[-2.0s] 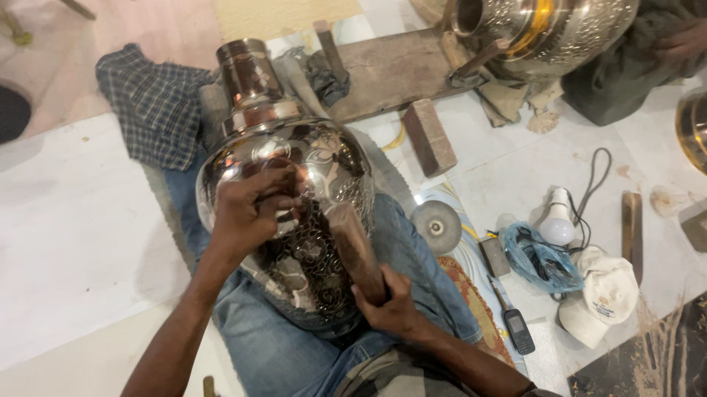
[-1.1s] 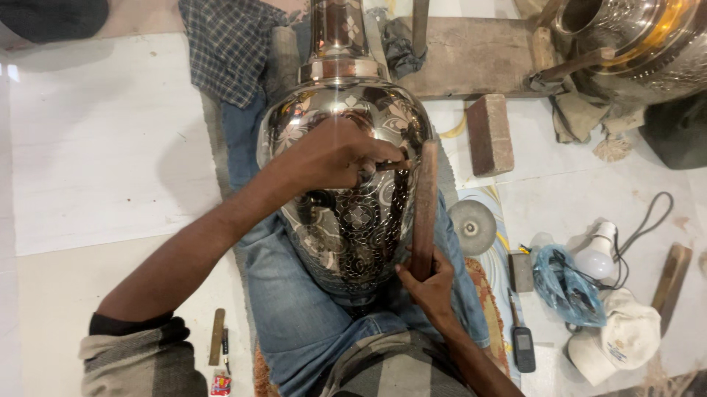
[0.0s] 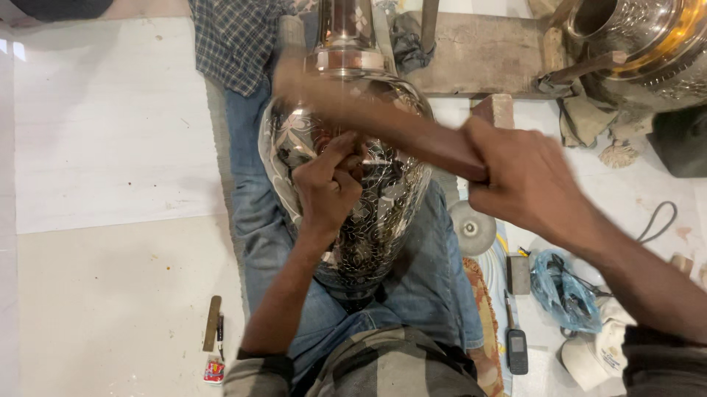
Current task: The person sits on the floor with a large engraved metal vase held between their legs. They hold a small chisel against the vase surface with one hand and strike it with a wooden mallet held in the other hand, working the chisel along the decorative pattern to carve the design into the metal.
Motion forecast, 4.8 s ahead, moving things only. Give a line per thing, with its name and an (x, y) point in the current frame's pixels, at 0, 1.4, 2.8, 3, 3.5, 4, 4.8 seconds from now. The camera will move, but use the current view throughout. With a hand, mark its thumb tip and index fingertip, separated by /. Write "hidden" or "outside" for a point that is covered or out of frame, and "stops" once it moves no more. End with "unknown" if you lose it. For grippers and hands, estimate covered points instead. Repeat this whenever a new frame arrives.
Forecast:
wooden mallet stick: (381, 121) (338, 147) (444, 150) (432, 177) (399, 156) (464, 166) (475, 166)
small metal chisel: (358, 149) hidden (384, 169) (387, 173) (365, 167) (380, 170) (381, 150)
left hand: (340, 158)/(355, 128) (338, 165)/(345, 145) (359, 173)/(400, 165) (356, 173)/(404, 170) (352, 180)/(379, 146) (357, 181)/(392, 163) (362, 161)/(390, 141)
right hand: (471, 185)/(473, 146) (447, 162)/(432, 134) (447, 223)/(457, 203) (438, 235)/(450, 222) (478, 199)/(478, 171) (452, 228)/(463, 214) (436, 237)/(450, 214)

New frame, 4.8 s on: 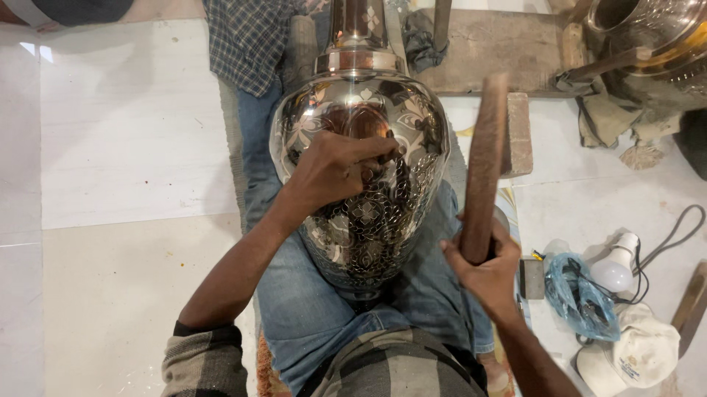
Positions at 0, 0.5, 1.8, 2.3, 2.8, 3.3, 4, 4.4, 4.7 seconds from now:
wooden mallet stick: (485, 169) (462, 108) (288, 155) (298, 137) (323, 133) (370, 92) (335, 40) (328, 75) (317, 69)
small metal chisel: (384, 152) (377, 158) hidden (353, 173) (327, 159) (350, 135) (360, 127) (357, 135) (355, 135)
left hand: (366, 162)/(394, 143) (360, 169)/(389, 152) (343, 182)/(342, 157) (350, 179)/(356, 159) (335, 159)/(319, 143) (352, 139)/(345, 124) (356, 135)/(359, 121) (350, 149)/(354, 125) (353, 149)/(355, 131)
right hand: (442, 242)/(457, 218) (462, 208)/(472, 180) (428, 179)/(404, 133) (429, 172)/(413, 126) (442, 171)/(427, 139) (448, 157)/(438, 115) (456, 122)/(455, 90) (453, 126)/(443, 86) (435, 122)/(428, 77)

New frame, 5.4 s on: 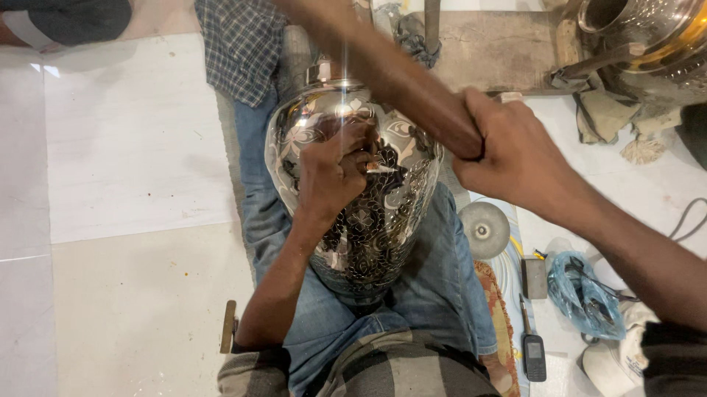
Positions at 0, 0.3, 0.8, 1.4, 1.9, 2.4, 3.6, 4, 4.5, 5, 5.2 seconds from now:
wooden mallet stick: (387, 72) (394, 110) (473, 109) (429, 150) (439, 194) (448, 99) (411, 113) (374, 85) (329, 127) (297, 121) (314, 143)
small metal chisel: (368, 138) (375, 143) (391, 153) (368, 132) (390, 132) (383, 132) (382, 139) (356, 137) (342, 155) (342, 153) (338, 157)
left hand: (355, 153)/(371, 127) (366, 161)/(385, 137) (361, 161)/(397, 149) (370, 148)/(384, 134) (372, 148)/(392, 130) (368, 145)/(390, 125) (362, 156)/(377, 140) (347, 155)/(355, 127) (339, 159)/(338, 141) stops
right hand: (469, 162)/(470, 134) (467, 184)/(472, 160) (460, 194)/(476, 173) (447, 234)/(457, 213) (424, 261)/(432, 239) (482, 188)/(488, 159) (463, 191)/(470, 149) (457, 159)/(465, 126) (428, 158)/(416, 113) (404, 159)/(385, 107) (417, 164)/(404, 127)

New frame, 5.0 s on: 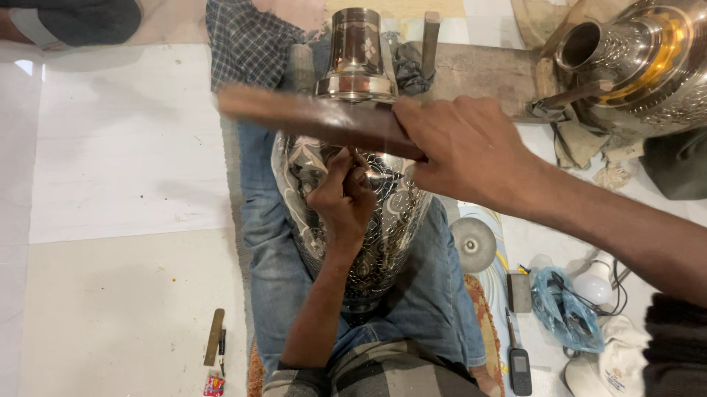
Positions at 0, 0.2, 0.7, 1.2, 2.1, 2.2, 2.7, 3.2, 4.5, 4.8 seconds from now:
wooden mallet stick: (326, 121) (336, 144) (346, 120) (288, 141) (271, 136) (325, 163) (450, 215) (436, 230) (489, 145) (513, 168)
small metal chisel: (356, 158) (351, 161) (341, 170) (337, 169) (349, 176) (353, 173) (373, 154) (393, 175) stops
left hand: (352, 167)/(356, 151) (351, 169)/(354, 151) (344, 174)/(330, 158) (340, 166)/(337, 159) (347, 183)/(350, 164) (344, 183)/(347, 166) (364, 159)/(382, 139) (365, 169)/(405, 166) stops
right hand: (419, 162)/(407, 114) (429, 167)/(419, 134) (436, 171)/(427, 140) (408, 169)/(391, 137) (401, 167)/(386, 135) (417, 169)/(399, 141) (409, 261)/(421, 248) (415, 283)/(426, 269) (445, 215)/(459, 199) (455, 218)/(468, 211)

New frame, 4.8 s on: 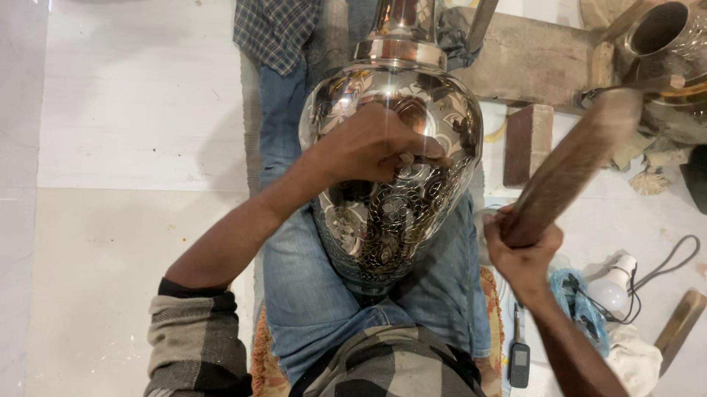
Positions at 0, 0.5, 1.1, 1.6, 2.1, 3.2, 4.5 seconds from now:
wooden mallet stick: (569, 168) (420, 93) (335, 117) (402, 104) (457, 240) (463, 190) (473, 180)
small metal chisel: (429, 161) (387, 144) (383, 163) (363, 140) (430, 152) (431, 178) (402, 148)
left hand: (402, 155)/(445, 152) (376, 151)/(388, 130) (378, 158)/(388, 143) (374, 145)/(371, 132) (396, 158)/(438, 141) (392, 165)/(445, 170) (398, 153)/(401, 131)
right hand: (493, 213)/(508, 207) (517, 177)/(528, 149) (470, 162)/(467, 124) (501, 182)/(506, 140) (423, 280)/(437, 271) (459, 255)/(477, 243) (431, 242)/(448, 225)

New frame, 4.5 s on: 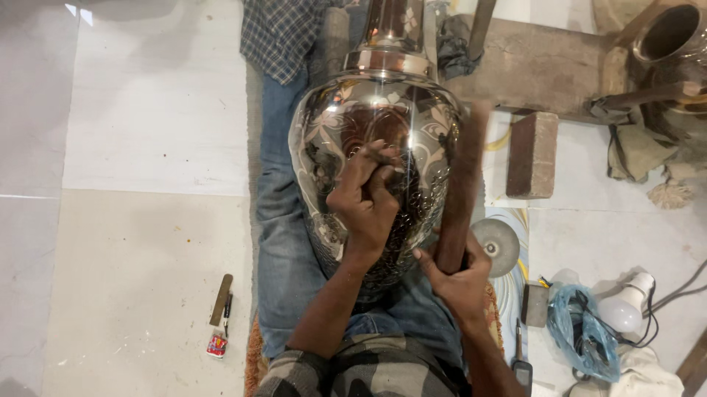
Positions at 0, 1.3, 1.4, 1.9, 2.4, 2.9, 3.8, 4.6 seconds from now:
wooden mallet stick: (463, 190) (348, 128) (381, 162) (371, 152) (453, 143) (484, 196) (490, 154) (454, 232)
small metal chisel: (381, 157) (377, 176) (380, 175) (397, 170) (412, 165) (435, 180) (436, 164) (425, 149)
left hand: (378, 162)/(379, 140) (374, 174)/(379, 153) (373, 180)/(375, 151) (378, 172)/(384, 150) (396, 167)/(431, 159) (400, 171)/(451, 178) (404, 168)/(454, 161) (410, 161)/(441, 137)
right hand: (418, 253)/(436, 236) (487, 191)/(479, 152) (498, 183)/(487, 155) (485, 190)/(485, 161) (494, 223)/(509, 199) (449, 261)/(462, 247) (470, 227)/(487, 210) (415, 280)/(428, 266)

